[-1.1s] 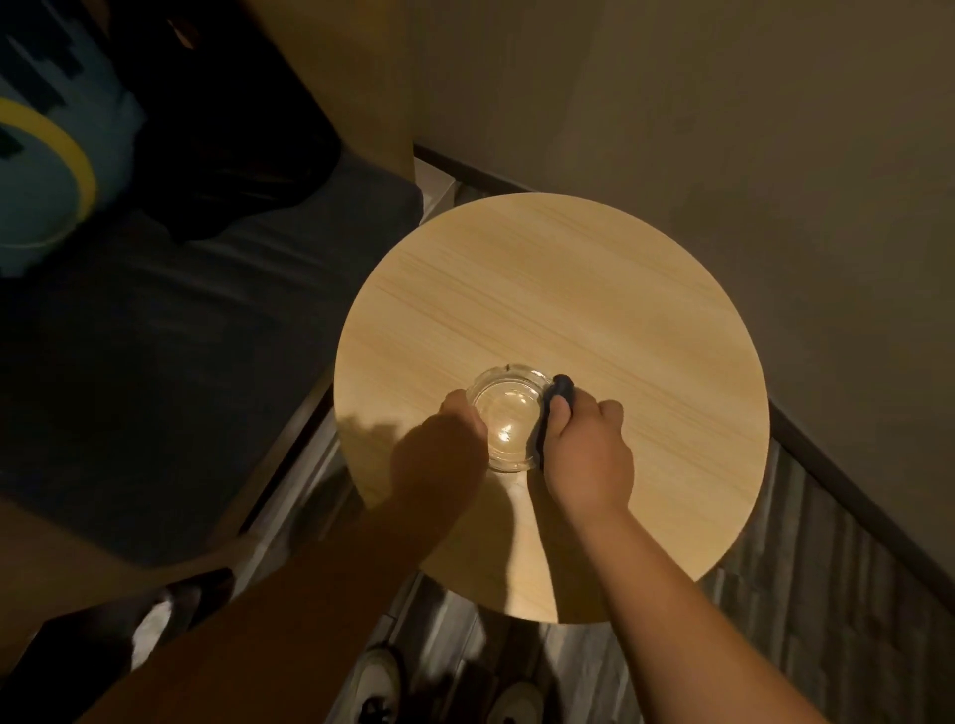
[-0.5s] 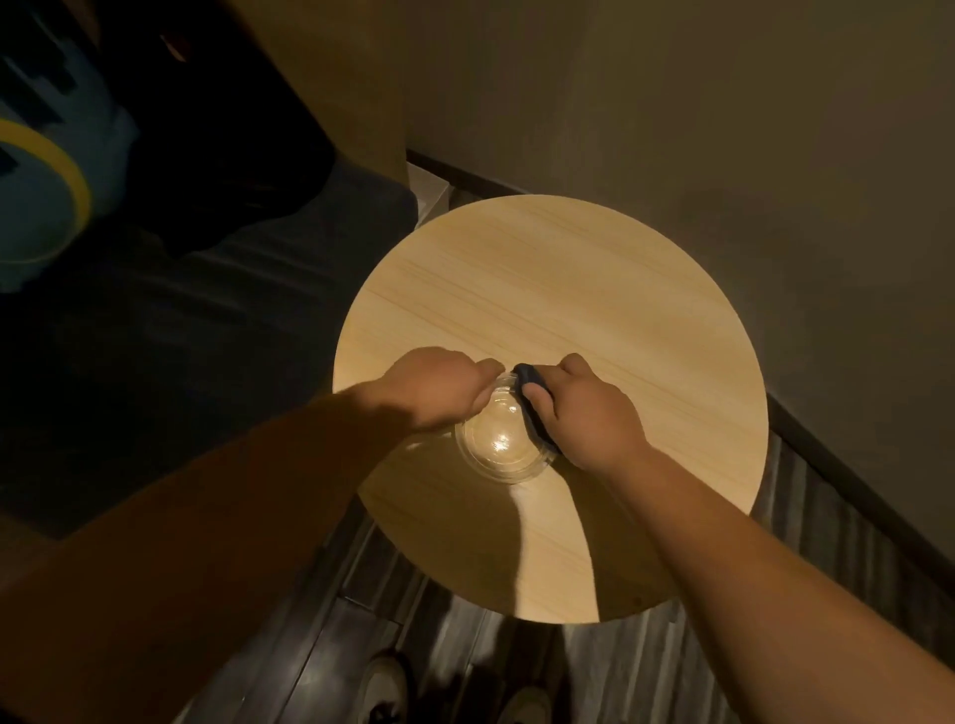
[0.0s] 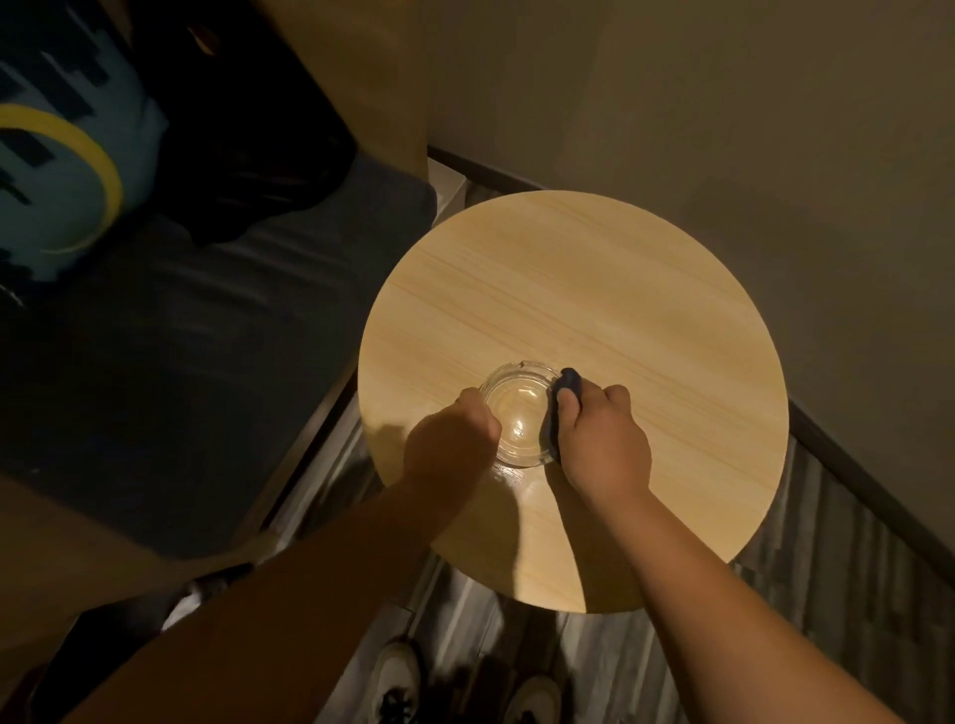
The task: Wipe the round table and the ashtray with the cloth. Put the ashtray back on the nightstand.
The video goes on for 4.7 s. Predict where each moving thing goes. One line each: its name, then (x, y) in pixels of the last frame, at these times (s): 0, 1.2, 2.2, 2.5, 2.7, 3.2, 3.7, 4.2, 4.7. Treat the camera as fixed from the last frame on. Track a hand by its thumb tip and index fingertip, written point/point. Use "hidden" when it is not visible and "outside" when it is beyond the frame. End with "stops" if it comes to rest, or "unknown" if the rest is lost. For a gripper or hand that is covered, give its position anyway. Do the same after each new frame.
clear glass ashtray: (522, 413) (523, 424) (522, 423) (514, 417) (493, 412) (232, 577) outside hidden outside
dark blue cloth: (564, 400) (641, 434) (670, 452) (670, 452) (670, 452) (670, 452) hidden hidden hidden
left hand: (453, 438)/(451, 454) (484, 389)/(475, 387) (510, 469)/(500, 363) (506, 471)/(495, 354) (488, 472)/(465, 346) (266, 656)/(150, 510) outside unknown
right hand: (574, 388)/(577, 394) (628, 455)/(636, 419) (511, 474)/(570, 385) (507, 472)/(563, 373) (491, 472)/(540, 355) (275, 660)/(250, 467) outside unknown

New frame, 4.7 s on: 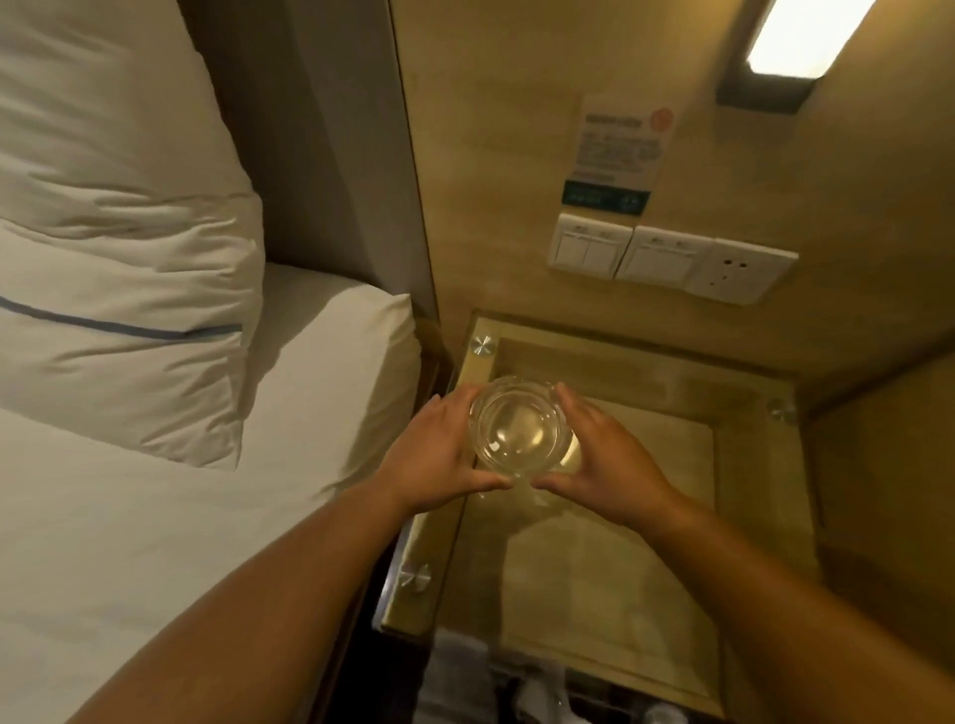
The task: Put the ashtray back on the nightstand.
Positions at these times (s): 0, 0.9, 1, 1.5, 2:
clear glass ashtray: (519, 427) (500, 334) stops
left hand: (521, 480)/(502, 384) (496, 364)/(488, 308) (495, 364)/(488, 309) (494, 366)/(486, 309) (490, 367)/(476, 305)
right hand: (525, 482)/(552, 377) (504, 367)/(527, 304) stops

